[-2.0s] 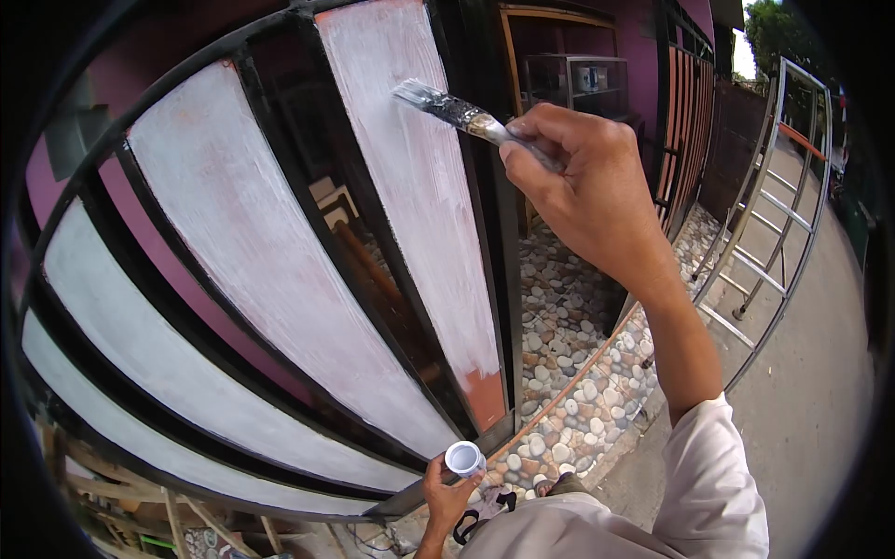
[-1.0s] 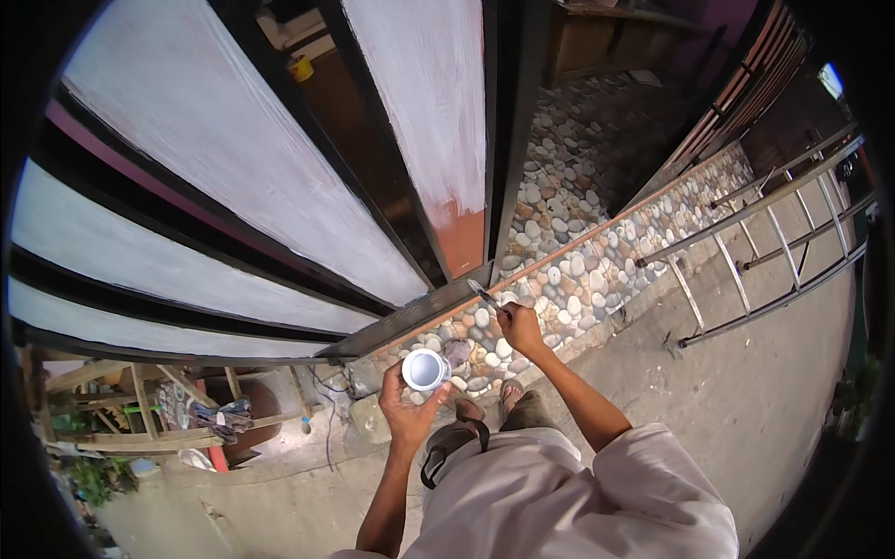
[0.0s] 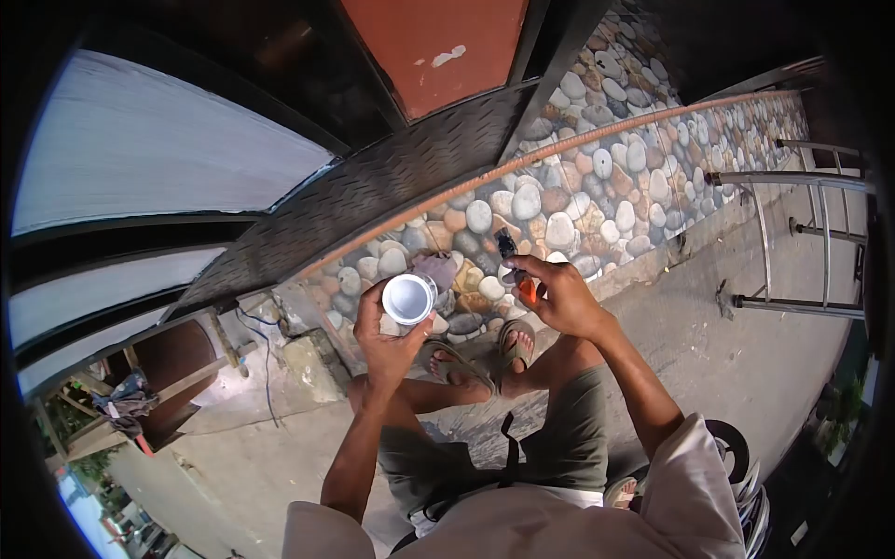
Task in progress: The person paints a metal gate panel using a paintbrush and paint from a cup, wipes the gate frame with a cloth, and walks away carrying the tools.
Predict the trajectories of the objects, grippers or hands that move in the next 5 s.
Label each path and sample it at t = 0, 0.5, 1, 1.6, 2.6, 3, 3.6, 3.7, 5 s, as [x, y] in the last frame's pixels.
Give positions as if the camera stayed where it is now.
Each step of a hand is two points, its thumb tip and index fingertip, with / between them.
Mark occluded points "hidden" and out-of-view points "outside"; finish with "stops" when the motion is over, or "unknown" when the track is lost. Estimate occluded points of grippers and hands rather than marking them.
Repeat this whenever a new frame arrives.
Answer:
paintbrush with orange-tipped handle: [519, 271] [507, 240] [466, 265] [489, 245] [531, 184] [556, 154] [523, 125] [525, 118] hidden
small cup of white paint: [408, 300] [434, 265] [448, 258] [451, 255] [412, 268] [414, 271] [415, 277] [415, 278] [396, 283]
left hand: [431, 315]/[396, 283] [446, 278]/[421, 255] [459, 273]/[434, 249] [462, 269]/[437, 244] [431, 279]/[402, 259] [434, 285]/[406, 266] [435, 291]/[406, 271] [435, 292]/[406, 272] [418, 295]/[390, 277]
right hand: [520, 304]/[510, 260] [496, 242]/[503, 229] [459, 276]/[465, 260] [480, 245]/[485, 238] [514, 195]/[521, 171] [525, 160]/[537, 133] [485, 126]/[495, 101] [485, 115]/[495, 94] unknown

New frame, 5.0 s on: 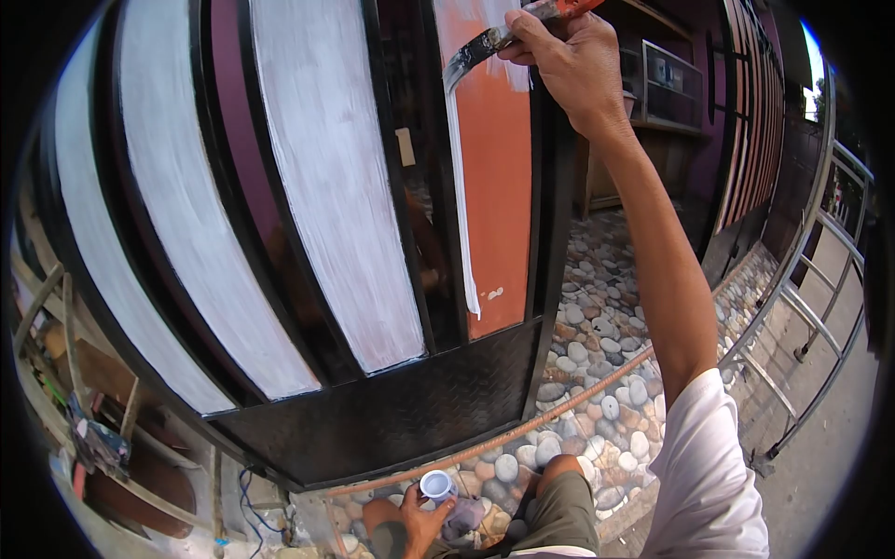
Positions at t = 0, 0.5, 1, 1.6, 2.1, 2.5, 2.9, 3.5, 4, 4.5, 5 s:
paintbrush with orange-tipped handle: [515, 28] outside outside outside [522, 59] [524, 38] [535, 26] [544, 13] [517, 50] outside [524, 289]
small cup of white paint: [435, 488] [428, 481] [434, 479] [438, 479] [445, 480] [446, 480] [450, 482] [449, 480] [453, 481] [452, 483] [460, 490]
left hand: [454, 498]/[430, 483] [446, 493]/[420, 476] [450, 491]/[428, 476] [453, 492]/[429, 475] [457, 494]/[435, 477] [461, 493]/[438, 474] [464, 496]/[441, 476] [461, 493]/[438, 474] [466, 494]/[441, 472] [468, 494]/[445, 476] [479, 504]/[454, 486]
right hand: [511, 16]/[511, 26] outside outside outside [512, 69]/[510, 61] [517, 43]/[514, 39] [530, 31]/[521, 26] [537, 24]/[525, 14] [511, 60]/[500, 55] outside [530, 305]/[516, 291]

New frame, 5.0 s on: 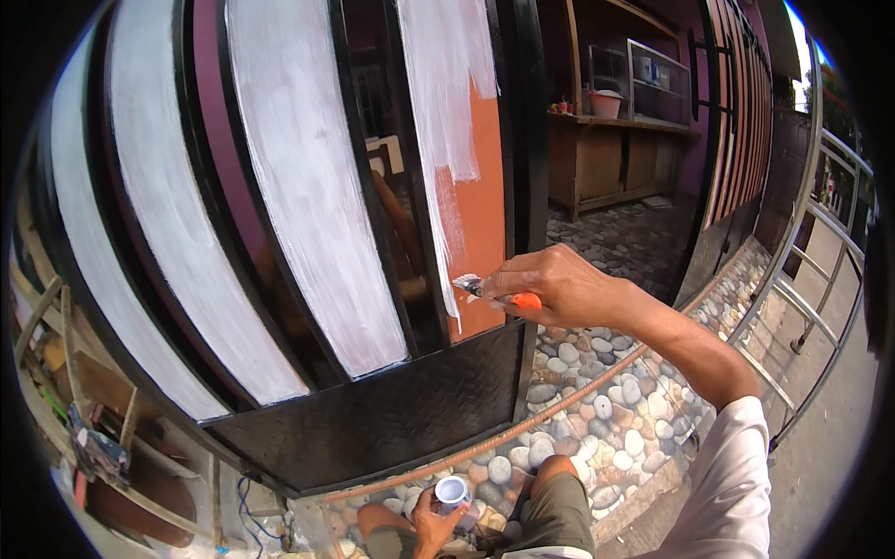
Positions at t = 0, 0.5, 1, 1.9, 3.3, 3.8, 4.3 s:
paintbrush with orange-tipped handle: [495, 292] [483, 222] [466, 56] [512, 219] [502, 327] [491, 345] [492, 338]
right hand: [502, 307]/[487, 294] [491, 235]/[474, 224] [458, 69]/[452, 63] [520, 234]/[508, 221] [500, 337]/[494, 324] [489, 355]/[482, 344] [491, 351]/[484, 338]

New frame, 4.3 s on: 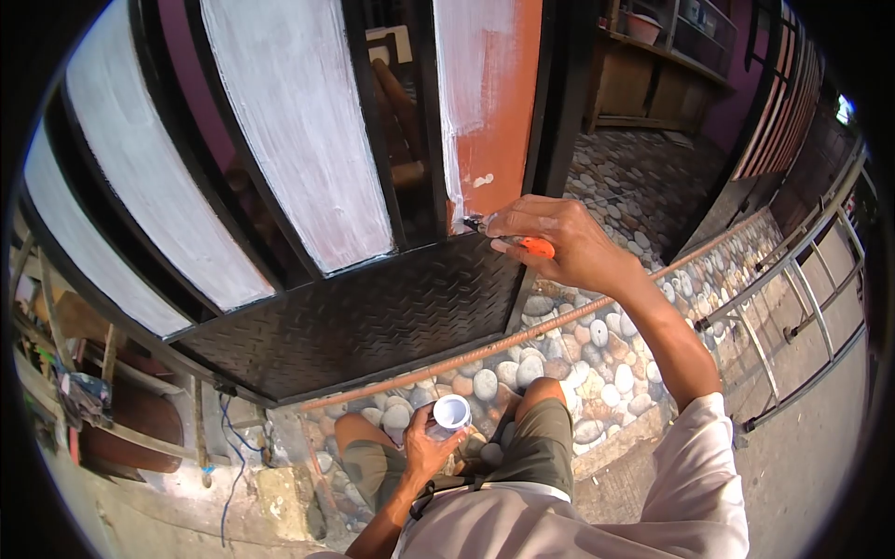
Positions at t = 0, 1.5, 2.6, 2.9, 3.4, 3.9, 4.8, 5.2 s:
paintbrush with orange-tipped handle: [503, 235] [545, 150] [532, 154] [503, 257] [501, 219] [506, 276] [552, 252] [496, 275]
right hand: [501, 253]/[493, 234] [520, 152]/[527, 143] [524, 174]/[518, 152] [504, 273]/[495, 257] [498, 236]/[487, 222] [510, 297]/[501, 281] [558, 267]/[546, 251] [503, 287]/[492, 273]

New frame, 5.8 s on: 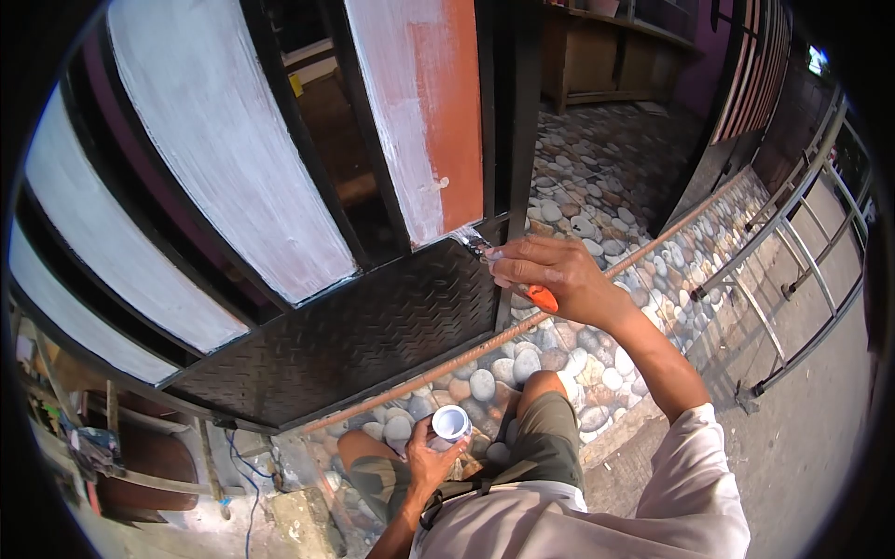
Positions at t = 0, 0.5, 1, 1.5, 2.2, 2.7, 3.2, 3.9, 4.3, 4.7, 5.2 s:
paintbrush with orange-tipped handle: [503, 268] [493, 266] [481, 273] [474, 201] [464, 166] outside outside [450, 241] [460, 206] [511, 177] [509, 358]
small cup of white paint: [449, 425] [454, 421] [455, 422] [456, 421] [450, 421] [447, 418] [445, 421] [448, 426] [446, 425] [447, 423] [442, 399]
left hand: [467, 438]/[443, 417] [470, 435]/[448, 414] [473, 435]/[447, 413] [473, 435]/[448, 413] [470, 436]/[443, 414] [466, 433]/[438, 411] [465, 435]/[437, 413] [465, 441]/[438, 419] [466, 439]/[438, 417] [465, 437]/[440, 414] [452, 416]/[425, 387]
right hand: [510, 287]/[498, 272] [502, 285]/[489, 270] [488, 290]/[476, 282] [485, 222]/[469, 210] [472, 189]/[452, 171] outside outside [462, 255]/[445, 243] [465, 225]/[457, 209] [494, 190]/[489, 169] [491, 371]/[501, 351]

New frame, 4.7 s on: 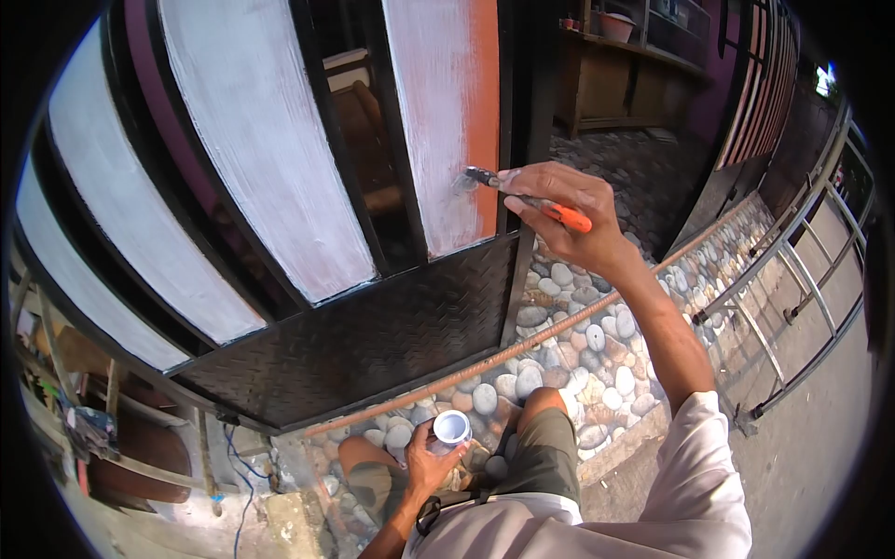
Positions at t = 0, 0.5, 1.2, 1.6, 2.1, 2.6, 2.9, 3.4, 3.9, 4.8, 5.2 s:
paintbrush with orange-tipped handle: [524, 196] [516, 362] [482, 388] [496, 375] [521, 371] [603, 198] [617, 46] [599, 85] [586, 52] [573, 115] [554, 208]
small cup of white paint: [450, 429] [447, 405] [456, 399] [458, 398] [452, 390] [437, 410] [434, 418] [438, 419] [439, 418] [443, 421] [448, 424]
left hand: [467, 444]/[444, 421] [455, 422]/[431, 392] [464, 416]/[441, 385] [464, 414]/[442, 384] [466, 405]/[440, 380] [456, 426]/[429, 402] [452, 432]/[426, 410] [456, 433]/[433, 409] [458, 433]/[434, 408] [461, 435]/[437, 413] [468, 439]/[440, 417]
right hand: [509, 206]/[506, 187] [498, 374]/[508, 356] [469, 404]/[476, 382] [483, 387]/[490, 370] [523, 366]/[529, 360] [597, 207]/[609, 192] [602, 42]/[612, 31] [576, 73]/[584, 66] [571, 35]/[576, 33] [562, 106]/[566, 97] [545, 208]/[553, 200]

